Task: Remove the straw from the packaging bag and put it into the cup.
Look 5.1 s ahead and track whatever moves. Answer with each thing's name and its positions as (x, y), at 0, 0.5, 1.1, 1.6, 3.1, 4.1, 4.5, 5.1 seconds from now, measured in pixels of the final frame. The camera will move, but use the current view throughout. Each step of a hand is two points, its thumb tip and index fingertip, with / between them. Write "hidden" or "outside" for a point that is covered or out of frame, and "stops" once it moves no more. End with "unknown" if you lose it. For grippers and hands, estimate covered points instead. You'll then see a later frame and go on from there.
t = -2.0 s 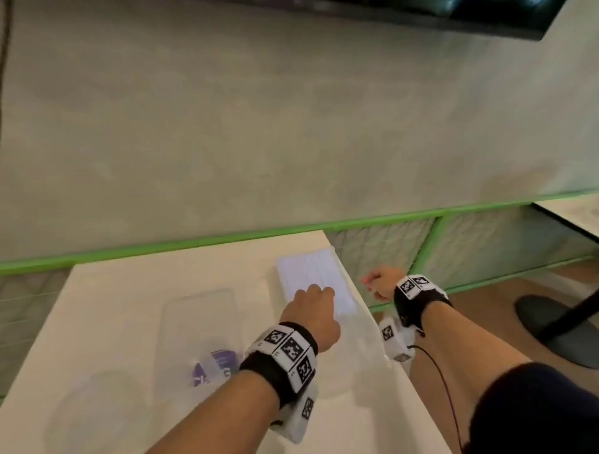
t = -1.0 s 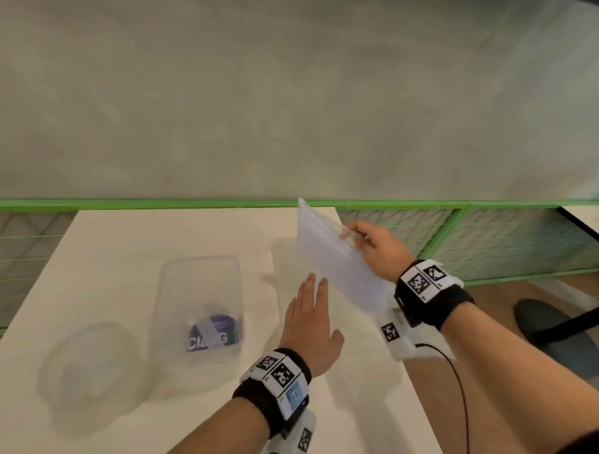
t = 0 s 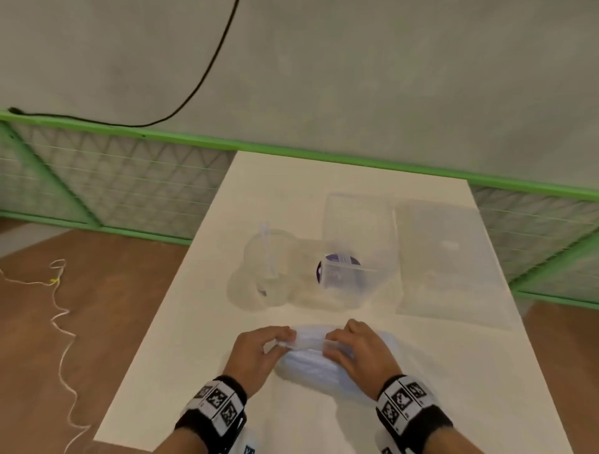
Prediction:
clear plastic bag of straws: (323, 360) (328, 356) (323, 353) (315, 357) (323, 356) (328, 355) (328, 334) (328, 333)
left hand: (287, 349)/(296, 345) (281, 343)/(284, 336) (280, 339)/(280, 339) (255, 326)/(257, 324) (254, 341)/(280, 346) (270, 346)/(291, 296) (251, 355)/(280, 289) (252, 366)/(281, 298)
right hand: (324, 350)/(327, 347) (326, 345)/(327, 337) (298, 340)/(301, 323) (355, 332)/(353, 334) (420, 376)/(395, 323) (389, 377)/(379, 319) (427, 379)/(391, 312) (407, 374)/(387, 313)

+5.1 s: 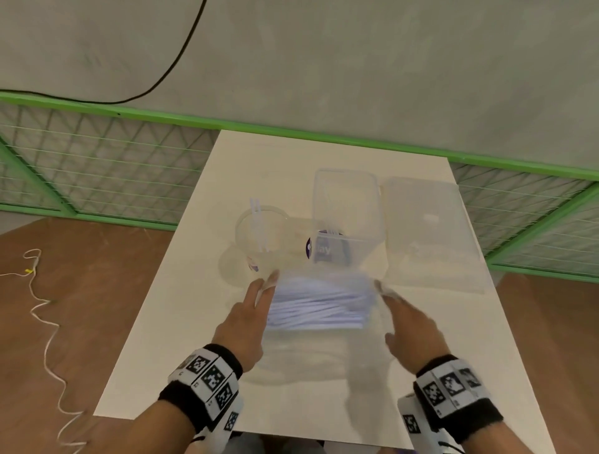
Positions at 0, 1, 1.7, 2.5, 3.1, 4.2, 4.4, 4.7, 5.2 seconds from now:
clear plastic bag of straws: (320, 302) (316, 322) (313, 318) (312, 327) (306, 333) (305, 329) (302, 331) (294, 329) (299, 329)
bunch of wrapped straws: hidden hidden hidden hidden hidden hidden (280, 318) (310, 306) (324, 306)
left hand: (249, 336)/(274, 271) (261, 327)/(280, 266) (245, 328)/(264, 268) (251, 336)/(272, 280) (252, 348)/(272, 288) (238, 346)/(263, 282) stops
right hand: (394, 335)/(375, 281) (372, 332)/(358, 279) (391, 328)/(369, 276) (372, 345)/(357, 318) (290, 309)/(280, 288) (287, 323)/(285, 317) (282, 319)/(281, 305) (306, 307)/(313, 313) (316, 291)/(321, 302)

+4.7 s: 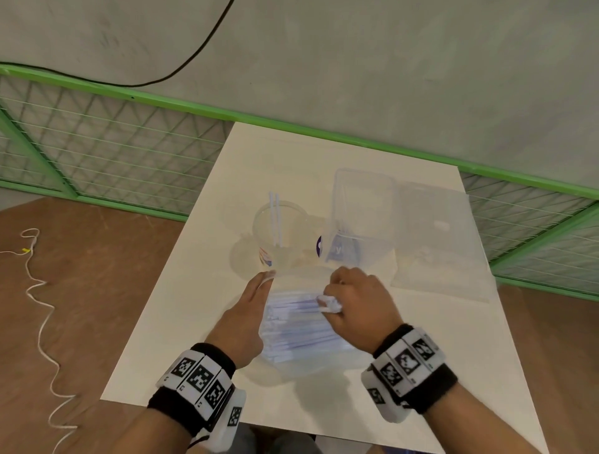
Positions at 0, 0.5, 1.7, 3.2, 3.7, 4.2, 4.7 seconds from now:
clear plastic bag of straws: (307, 326) (312, 326) (313, 325) (320, 321) (307, 327) (306, 328) (312, 329)
bunch of wrapped straws: (326, 303) (340, 304) (277, 221) stops
bunch of wrapped straws: hidden hidden hidden (297, 351) (343, 325) (344, 300) (308, 175)
left hand: (250, 336)/(274, 275) (253, 336)/(275, 274) (253, 336)/(275, 275) (256, 348)/(273, 282) (250, 346)/(272, 281) stops
right hand: (323, 305)/(329, 311) (334, 289)/(339, 300) (319, 203)/(295, 186) (298, 353)/(301, 336) (321, 310)/(318, 323) (325, 300)/(330, 311) (283, 172)/(298, 175)

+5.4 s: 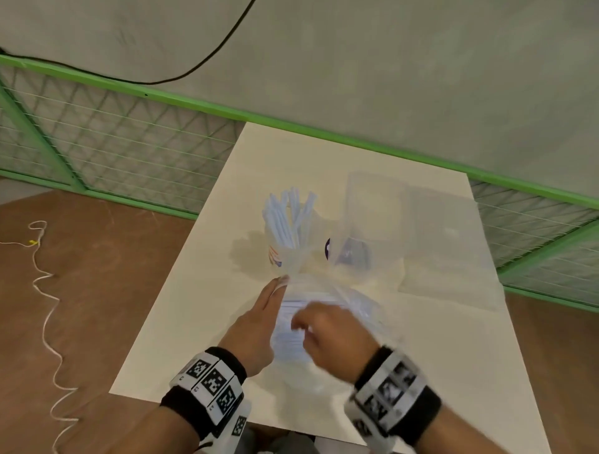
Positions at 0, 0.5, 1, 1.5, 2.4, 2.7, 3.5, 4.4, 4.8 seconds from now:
clear plastic bag of straws: (323, 318) (324, 324) (324, 321) (324, 323) (325, 326) (324, 325) (313, 331) (319, 332) (322, 325)
bunch of wrapped straws: hidden hidden hidden hidden hidden (311, 359) (352, 321) hidden hidden
right hand: (310, 327)/(291, 323) (318, 402)/(307, 372) (317, 389)/(310, 374) (311, 396)/(306, 382) (316, 394)/(310, 380) (309, 367)/(310, 358) (335, 319)/(343, 331) (327, 185)/(322, 166) (320, 386)/(303, 362)

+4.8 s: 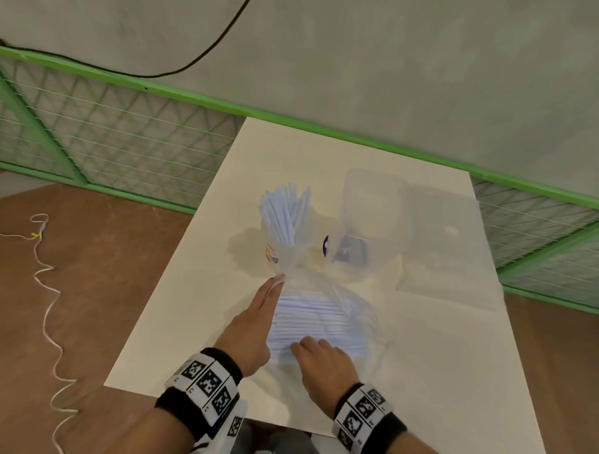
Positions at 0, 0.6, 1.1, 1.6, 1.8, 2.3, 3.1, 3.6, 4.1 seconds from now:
bunch of wrapped straws: hidden hidden hidden hidden hidden hidden hidden (305, 355) (344, 353)
right hand: (314, 383)/(298, 359) (312, 387)/(302, 359) (311, 386)/(301, 361) (309, 381)/(302, 362) (309, 380)/(302, 364) (309, 382)/(302, 365) (308, 356)/(302, 349) (301, 356)/(302, 341) (317, 352)/(328, 362)

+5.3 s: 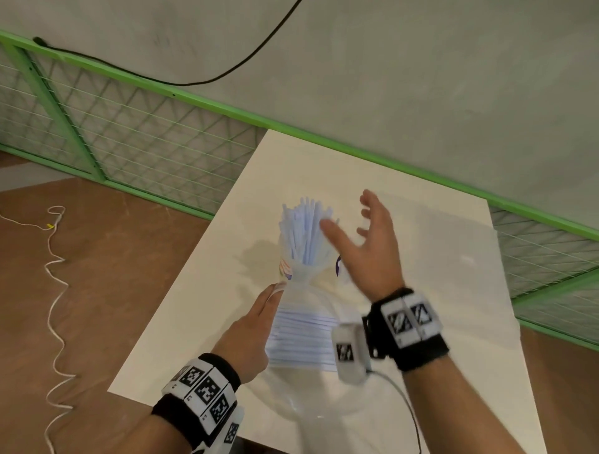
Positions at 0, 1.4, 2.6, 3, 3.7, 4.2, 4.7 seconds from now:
large bundle of wrapped straws: (305, 232) (291, 238) (303, 236) (296, 243) (304, 244) (314, 239) (314, 239)
left hand: (255, 350)/(283, 285) (246, 347)/(282, 286) (246, 346)/(281, 286) (247, 348)/(282, 288) (248, 349)/(283, 290) (254, 354)/(278, 291) (269, 364)/(293, 297)
right hand: (323, 221)/(365, 192) (279, 224)/(287, 177) (303, 197)/(301, 200) (281, 220)/(289, 214) (308, 201)/(308, 207) (292, 284)/(275, 279) (312, 398)/(306, 368)

